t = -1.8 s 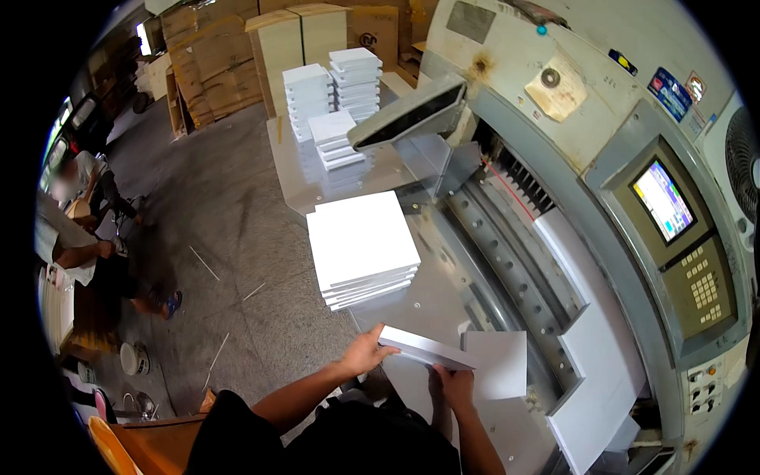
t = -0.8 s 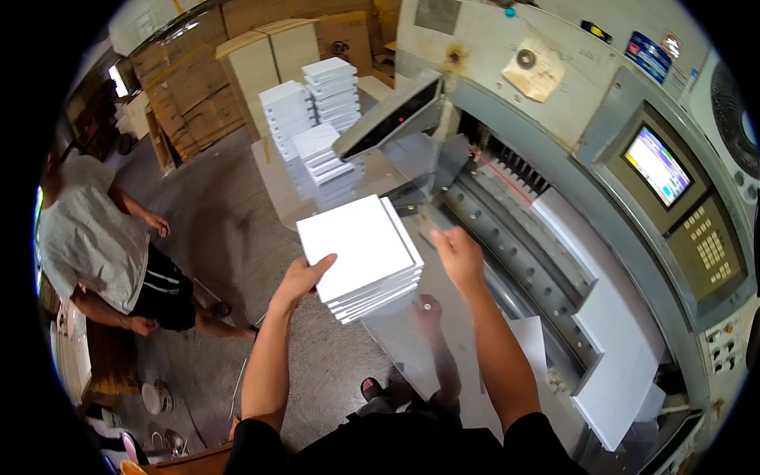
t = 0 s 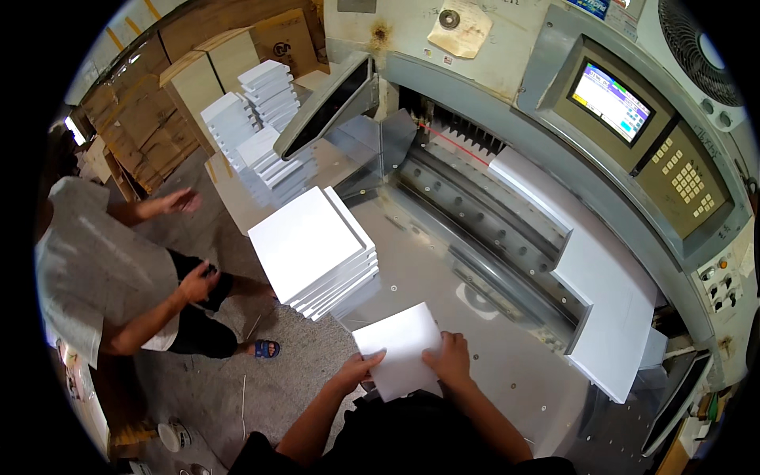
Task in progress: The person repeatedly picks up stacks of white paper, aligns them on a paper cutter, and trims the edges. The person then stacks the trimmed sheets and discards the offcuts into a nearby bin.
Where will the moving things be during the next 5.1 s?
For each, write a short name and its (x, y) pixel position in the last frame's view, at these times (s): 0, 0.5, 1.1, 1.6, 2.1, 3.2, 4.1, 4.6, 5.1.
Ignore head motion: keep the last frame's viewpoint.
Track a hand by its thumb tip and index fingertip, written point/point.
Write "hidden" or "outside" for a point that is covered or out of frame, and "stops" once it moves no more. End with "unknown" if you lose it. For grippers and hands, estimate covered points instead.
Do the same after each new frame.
square white paper stack: (399, 350) (421, 336) (413, 320) (297, 234) (295, 233) (307, 233) stops
square white paper stack: (600, 344) (600, 344) (600, 344) (600, 344) (600, 344) (592, 347) (434, 364) (396, 368) (409, 336)
square white paper stack: (621, 375) (621, 375) (621, 375) (621, 375) (621, 375) (631, 368) (513, 346) (480, 352) (480, 352)
left hand: (380, 355)/(380, 356) (390, 340)/(387, 322) (382, 332)/(368, 310) (287, 237)/(284, 249) (277, 238)/(280, 250) (564, 337)/(560, 328) (398, 371)/(389, 371) (366, 372)/(370, 358) (382, 339)/(377, 325)
right hand: (427, 353)/(445, 334) (440, 349)/(446, 337) (437, 333)/(443, 320) (340, 218)/(351, 222) (333, 216)/(344, 221) (617, 384)/(615, 390) (521, 335)/(529, 329) (432, 367)/(438, 353) (431, 342)/(443, 334)

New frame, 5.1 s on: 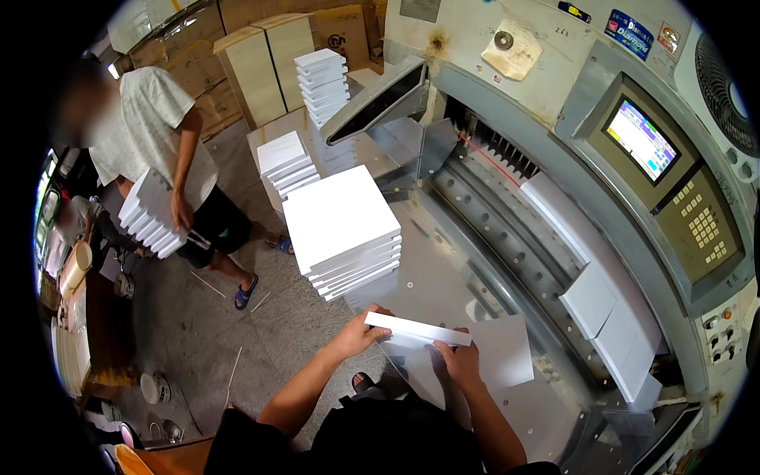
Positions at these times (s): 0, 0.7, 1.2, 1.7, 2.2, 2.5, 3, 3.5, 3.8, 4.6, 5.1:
square white paper stack: (418, 331) (339, 212) (334, 211) (331, 210) (330, 209) (330, 209) (330, 209) (330, 209) hidden hidden hidden
square white paper stack: (502, 351) (502, 351) (502, 351) (502, 351) (450, 354) (392, 352) (427, 340) (382, 259) (335, 194) (333, 200) (333, 200)
left hand: (390, 331)/(388, 317) (313, 221)/(313, 230) (307, 216)/(304, 233) (306, 216)/(303, 231) (365, 349)/(369, 356) (384, 359)/(382, 349) (402, 340)/(396, 325) (360, 281)/(350, 263) (319, 199)/(313, 216) (251, 226)/(262, 243) (517, 289)/(514, 289)
right hand: (437, 344)/(449, 338) (380, 205)/(392, 210) (367, 201)/(384, 203) (506, 274)/(513, 269) (475, 349)/(490, 337) (422, 349)/(438, 333) (441, 352)/(451, 344) (424, 281)/(431, 262) (376, 196)/(392, 204) (464, 297)/(458, 306) (620, 389)/(625, 391)

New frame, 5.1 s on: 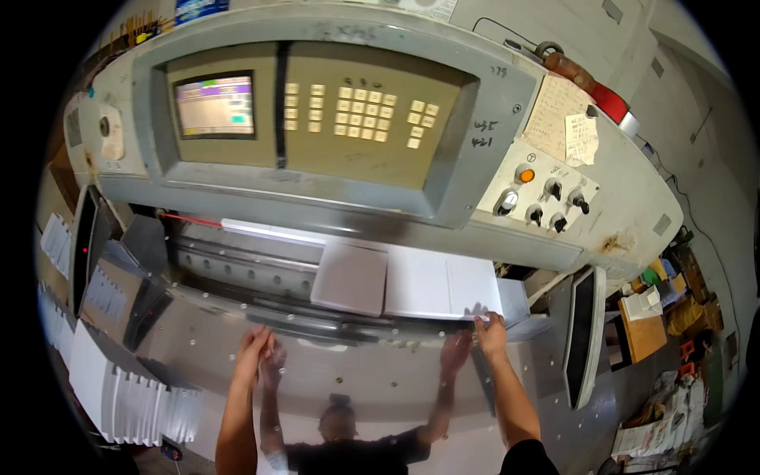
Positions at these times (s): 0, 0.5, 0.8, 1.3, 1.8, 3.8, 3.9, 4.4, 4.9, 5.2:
square white paper stack: (350, 279) (349, 294) (308, 385) (269, 460) (234, 453) (82, 373) (89, 378) stops
square white paper stack: (418, 284) (416, 295) (381, 371) outside hidden hidden hidden hidden (322, 436) (254, 453)
square white paper stack: (474, 289) (472, 299) (447, 356) (371, 432) (336, 443) stops
left hand: (260, 333)/(265, 330) (332, 299)/(307, 296) (291, 398)/(264, 397) (255, 468)/(251, 470) (219, 459)/(219, 451) (80, 390)/(92, 397) (85, 391)/(98, 400) (86, 390)/(96, 398) (233, 474)/outside (255, 466)/(266, 465)
right hand: (475, 317)/(484, 313) (473, 312)/(488, 300) (450, 365)/(465, 346) (377, 419)/(381, 399) (268, 455)/(271, 437) (94, 351)/(105, 347) (97, 350)/(109, 346) (99, 329)/(106, 316) (346, 436)/(347, 415) (287, 459)/(278, 435)

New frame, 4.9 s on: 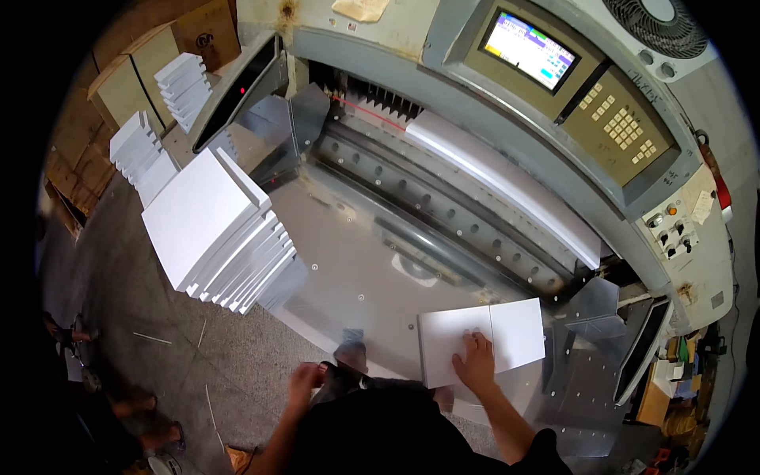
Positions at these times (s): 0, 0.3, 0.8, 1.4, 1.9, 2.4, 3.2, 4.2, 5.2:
square white paper stack: (455, 344) (388, 344) (362, 337) (351, 327) (158, 208) (180, 205) (195, 203) (195, 203) hidden
square white paper stack: (518, 334) (518, 334) (518, 334) (518, 334) (518, 334) (518, 334) (487, 333) (396, 343) (161, 207)
left hand: (311, 363)/(317, 371) (348, 360)/(352, 363) (331, 339)/(328, 321) (329, 333)/(312, 310) (178, 204)/(185, 218) (175, 212)/(180, 234) (371, 386)/(373, 390) (369, 342)/(358, 323) (164, 213)/(167, 227)
right hand: (456, 354)/(467, 335) (392, 361)/(399, 335) (394, 339)/(400, 324) (390, 325)/(393, 311) (241, 154)/(251, 162) (257, 152)/(263, 162) (495, 331)/(510, 322) (408, 341)/(417, 328) (211, 179)/(239, 182)

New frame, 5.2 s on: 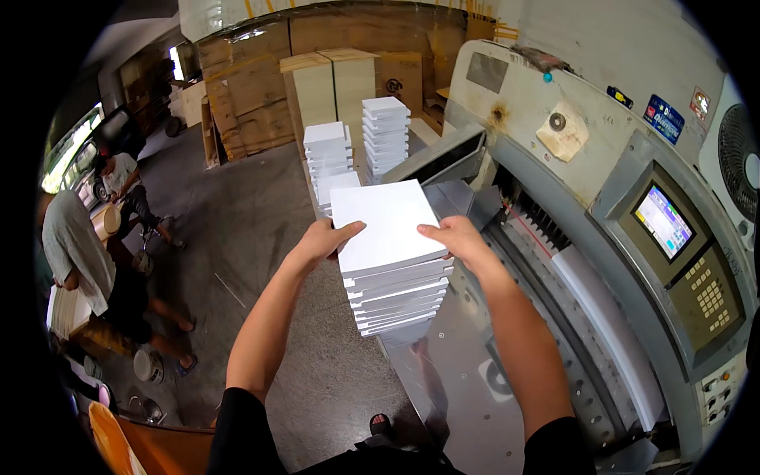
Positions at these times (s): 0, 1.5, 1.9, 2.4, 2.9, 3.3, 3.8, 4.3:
square white paper stack: (386, 224) hidden (429, 226) stops
rectangular white paper stack: (641, 386) (641, 386) (641, 386) (640, 387) (642, 396) (643, 395) (634, 421) outside
left hand: (362, 224)/(349, 233) (566, 389)/(563, 387) (570, 389)/(567, 387) (571, 389)/(570, 387) (630, 371)/(634, 361) (626, 378)/(628, 367) (589, 414)/(595, 402) (566, 442)/(576, 439)
right hand: (417, 227)/(431, 241) (641, 427)/(643, 432) (647, 422)/(648, 427) (638, 434)/(638, 436) (636, 434)/(638, 434) (636, 430)/(642, 428) outside outside

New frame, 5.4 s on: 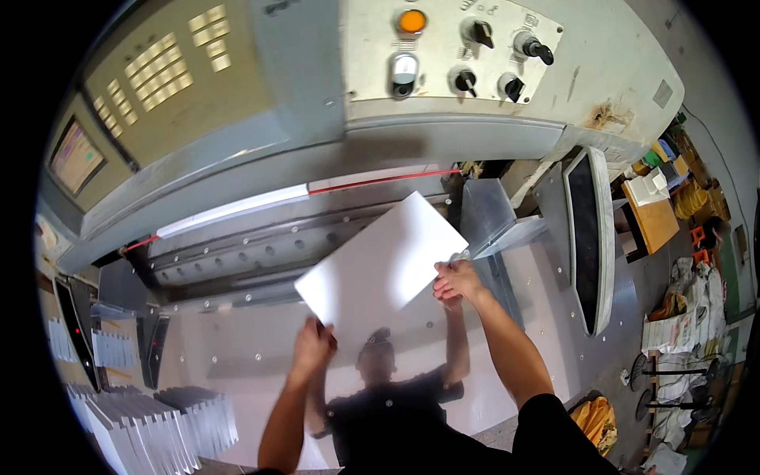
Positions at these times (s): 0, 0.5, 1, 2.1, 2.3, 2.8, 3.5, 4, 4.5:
rectangular white paper stack: (380, 261) (393, 201) hidden (377, 176) stops
long white paper stack: (232, 210) (232, 210) (232, 210) (232, 210) (231, 219) (245, 214) (297, 321) (312, 351) (268, 349)
left hand: (332, 327)/(326, 332) (313, 207)/(303, 204) (309, 177)/(300, 176) (202, 250)/(201, 246) (175, 233)/(173, 232) (184, 222)/(179, 224) (224, 309)/(216, 303) (228, 353)/(215, 340) (309, 444)/(327, 433)
right hand: (434, 264)/(438, 273) (425, 197)/(419, 212) (417, 165)/(412, 170) (352, 201)/(350, 204) (333, 172)/(335, 173) (335, 159)/(339, 162) (428, 363)/(445, 361) (383, 438)/(386, 436) (337, 341)/(333, 342)

